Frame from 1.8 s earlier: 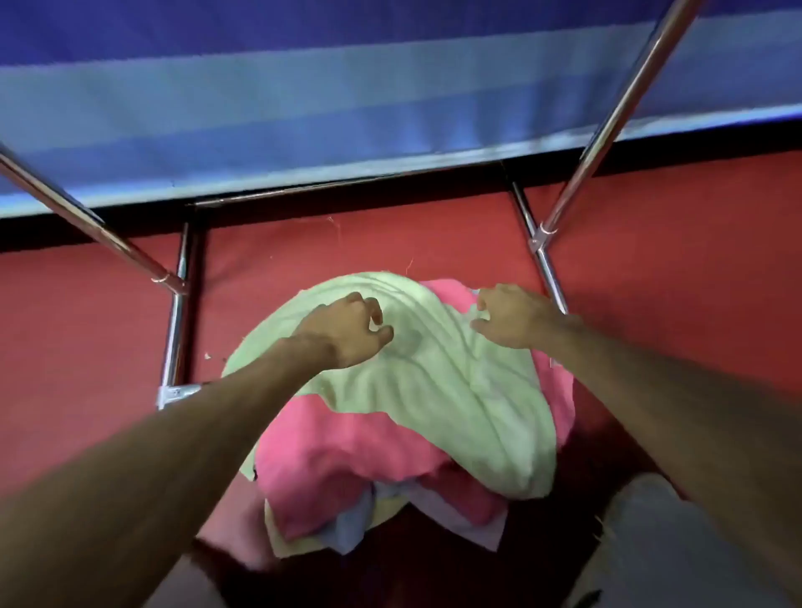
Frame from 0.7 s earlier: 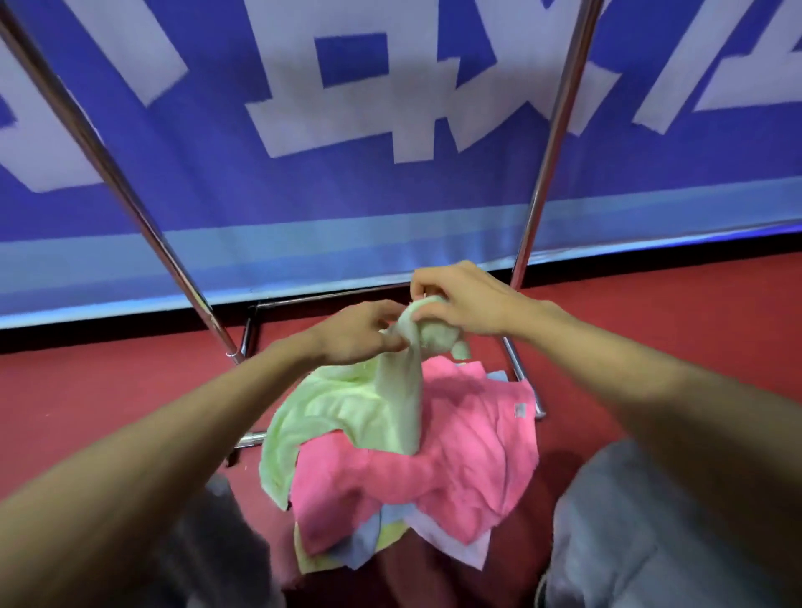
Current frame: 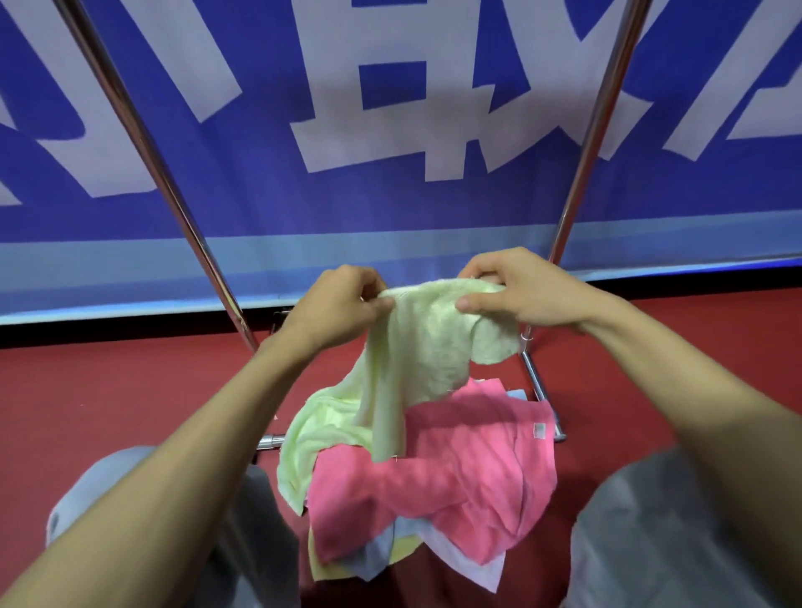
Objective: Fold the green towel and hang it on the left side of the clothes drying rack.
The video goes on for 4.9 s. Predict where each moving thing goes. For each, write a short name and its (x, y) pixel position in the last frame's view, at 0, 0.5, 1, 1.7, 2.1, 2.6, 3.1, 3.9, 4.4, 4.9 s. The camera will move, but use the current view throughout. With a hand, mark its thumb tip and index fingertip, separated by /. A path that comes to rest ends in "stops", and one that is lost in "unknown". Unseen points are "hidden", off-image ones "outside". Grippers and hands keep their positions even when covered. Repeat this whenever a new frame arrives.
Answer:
light green towel: (395, 370) (396, 389) (408, 377) (393, 351) (390, 362) (395, 393) (378, 412) (386, 396) (390, 372) (373, 353)
left hand: (389, 299)/(387, 301) (451, 311)/(437, 314) (429, 301)/(418, 313) (338, 245)/(338, 263) (349, 269)/(342, 273) (396, 305)/(394, 311) (393, 304)/(398, 299) (408, 340)/(407, 315) (383, 271)/(354, 275) (357, 202)/(347, 213)
right hand: (452, 305)/(461, 300) (445, 269)/(438, 260) (458, 245)/(470, 271) (505, 268)/(496, 259) (484, 315)/(509, 326) (447, 290)/(462, 302) (388, 333)/(395, 315) (445, 280)/(429, 276) (479, 254)/(476, 250) (490, 191)/(492, 183)

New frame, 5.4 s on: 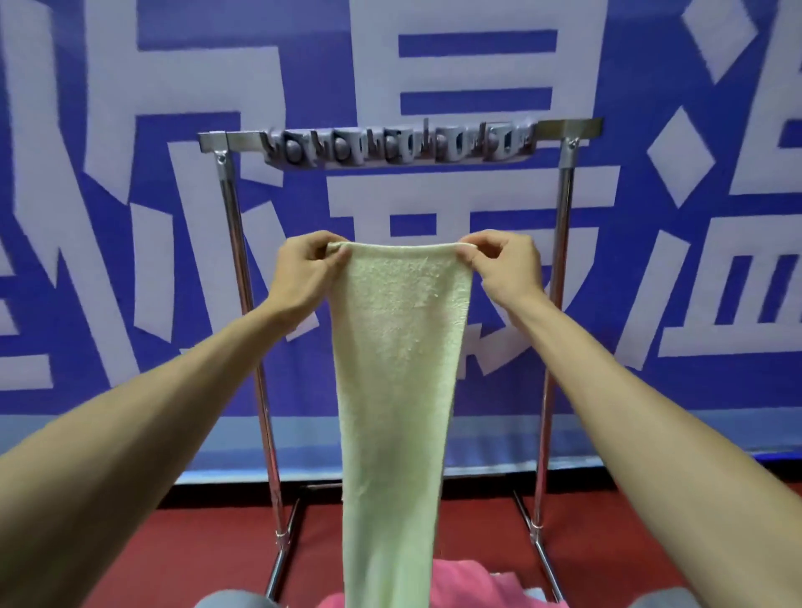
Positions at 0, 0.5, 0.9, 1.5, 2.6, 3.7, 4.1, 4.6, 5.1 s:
light green towel: (396, 432) (440, 418) (443, 508) (436, 543) (445, 568) (441, 531) (441, 425) (440, 420) (426, 451)
left hand: (347, 245)/(356, 248) (357, 237)/(361, 244) (394, 365)/(399, 377) (407, 431)/(405, 433) (413, 472)/(423, 446) (444, 403)/(449, 394) (426, 259)/(441, 260) (429, 249)/(439, 261) (377, 304)/(377, 312)
right hand: (458, 246)/(455, 242) (481, 222)/(475, 220) (481, 358)/(479, 358) (454, 422)/(454, 420) (447, 455)/(445, 447) (458, 368)/(457, 358) (461, 246)/(460, 236) (478, 255)/(458, 267) (440, 402)/(429, 392)

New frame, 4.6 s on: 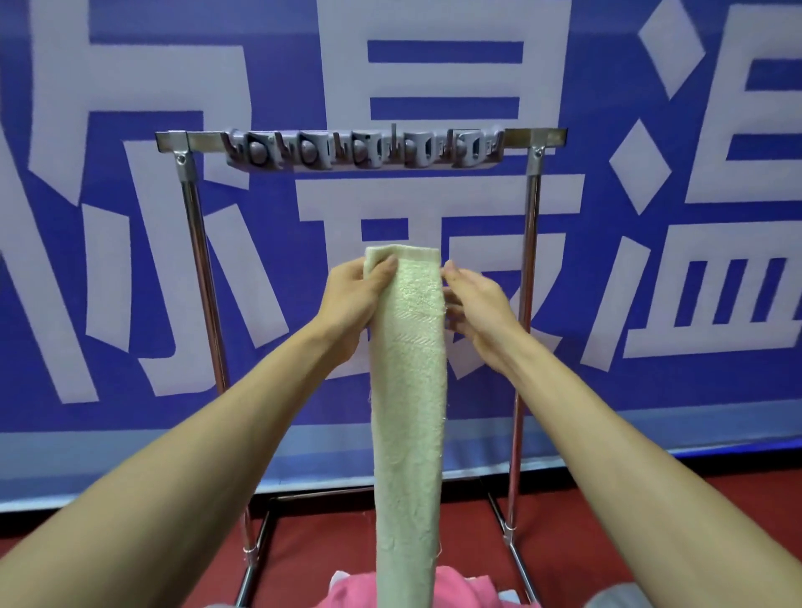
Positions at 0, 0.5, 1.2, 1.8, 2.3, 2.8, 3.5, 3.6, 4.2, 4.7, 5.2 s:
light green towel: (409, 432) (397, 464) (420, 461) (410, 450) (401, 423) (381, 446) (423, 439) (431, 445) (421, 420) (398, 410) (337, 348)
left hand: (396, 258)/(407, 270) (346, 314)/(346, 323) (391, 403)/(406, 412) (394, 344)/(398, 346) (364, 336)/(358, 339) (352, 326)/(350, 330) (373, 342)/(394, 366) (398, 355)/(408, 373) (410, 316)/(425, 325) (407, 288)/(416, 304) (341, 260)/(342, 281)
right hand: (446, 265)/(427, 276) (410, 413)/(399, 403) (416, 348)/(416, 338) (441, 351)/(418, 381) (406, 375)/(394, 372) (402, 369)/(394, 356) (411, 325)/(412, 317) (425, 318)/(426, 311) (470, 329)/(470, 324) (413, 291)/(403, 321) (382, 238)/(358, 247)

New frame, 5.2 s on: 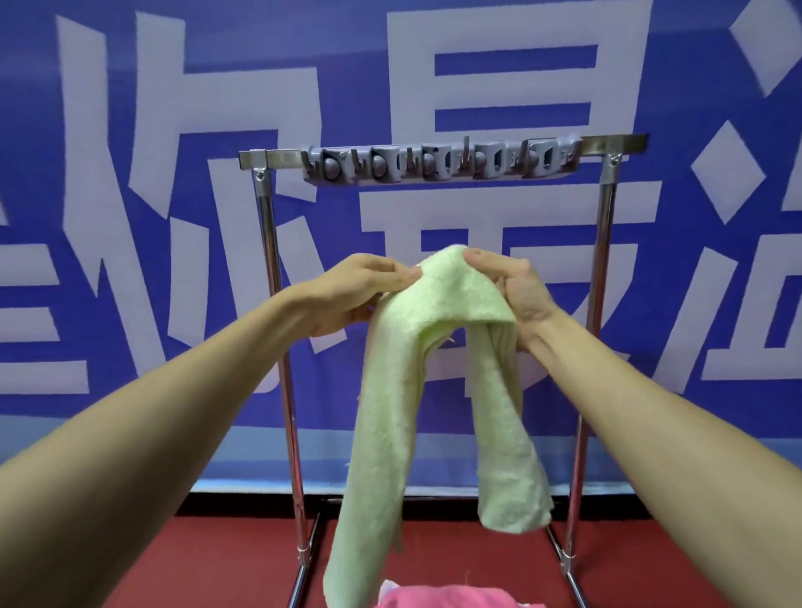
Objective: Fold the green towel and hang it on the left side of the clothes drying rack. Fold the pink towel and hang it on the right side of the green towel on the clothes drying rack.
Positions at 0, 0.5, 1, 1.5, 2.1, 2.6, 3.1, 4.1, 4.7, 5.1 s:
light green towel: (420, 364) (384, 343) (315, 269) (331, 274) (327, 281) (335, 283) (332, 339) stops
pink towel: (445, 598) (445, 598) (445, 598) (445, 598) (445, 598) (445, 598) (445, 598) (445, 598) outside outside
left hand: (423, 275)/(420, 295) (348, 253)/(366, 264) (286, 182)/(297, 169) (289, 179)/(298, 173) (305, 216)/(312, 221) (289, 220)/(288, 211) (353, 281)/(362, 269) (500, 566)/(509, 564) outside (486, 582)/(494, 583)
right hand: (462, 254)/(438, 262) (396, 193)/(381, 198) (334, 148)/(332, 155) (328, 181)/(336, 188) (324, 202)/(324, 207) (342, 207)/(338, 204) (396, 263)/(390, 258) (544, 567)/(541, 566) outside (518, 573)/(525, 571)

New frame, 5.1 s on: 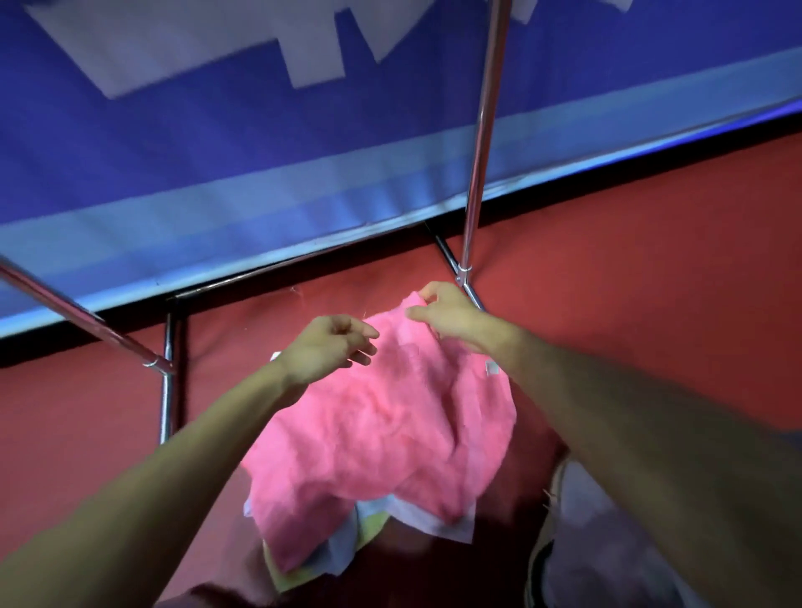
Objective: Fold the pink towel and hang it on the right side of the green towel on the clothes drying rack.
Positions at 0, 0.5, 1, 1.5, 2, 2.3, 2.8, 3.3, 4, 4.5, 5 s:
pink towel: (370, 420) (206, 563) (160, 602) outside outside outside outside hidden outside outside outside
left hand: (366, 344)/(377, 341) (198, 277)/(209, 257) (187, 268)/(229, 254) (265, 284)/(255, 299) (259, 292)/(274, 259) (227, 232)/(270, 240) (219, 245)/(212, 262) (23, 156)/(47, 160) outside (135, 207)/(163, 219) (206, 224)/(217, 253)
right hand: (409, 313)/(417, 310) (243, 241)/(249, 237) (231, 277)/(199, 264) (305, 201)/(258, 180) (282, 200)/(240, 189) (283, 210)/(225, 219) (325, 171)/(293, 167) (318, 282)/(330, 277) (377, 288)/(374, 278) (347, 150)/(328, 124) (278, 238)/(274, 216)

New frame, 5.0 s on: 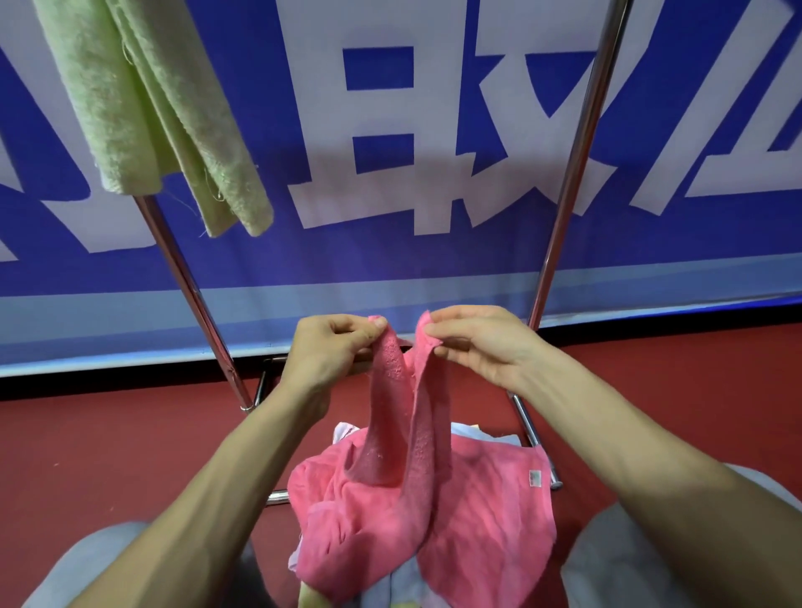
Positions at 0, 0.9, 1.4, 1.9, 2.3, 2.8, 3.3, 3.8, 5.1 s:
pink towel: (382, 476) (394, 486) (382, 473) (370, 455) (391, 451) (392, 457) (410, 454) (382, 335) (441, 264)
left hand: (387, 320)/(389, 336) (412, 363)/(408, 335) (396, 330)/(402, 334) (370, 300)/(383, 307) (380, 323)/(362, 323) (363, 304)/(361, 309) (365, 274)/(367, 272) outside outside
right hand: (422, 334)/(424, 322) (411, 336)/(406, 339) (442, 337)/(418, 309) (403, 359)/(417, 366) (418, 329)/(423, 337) (450, 330)/(459, 334) (490, 263)/(496, 260) outside outside

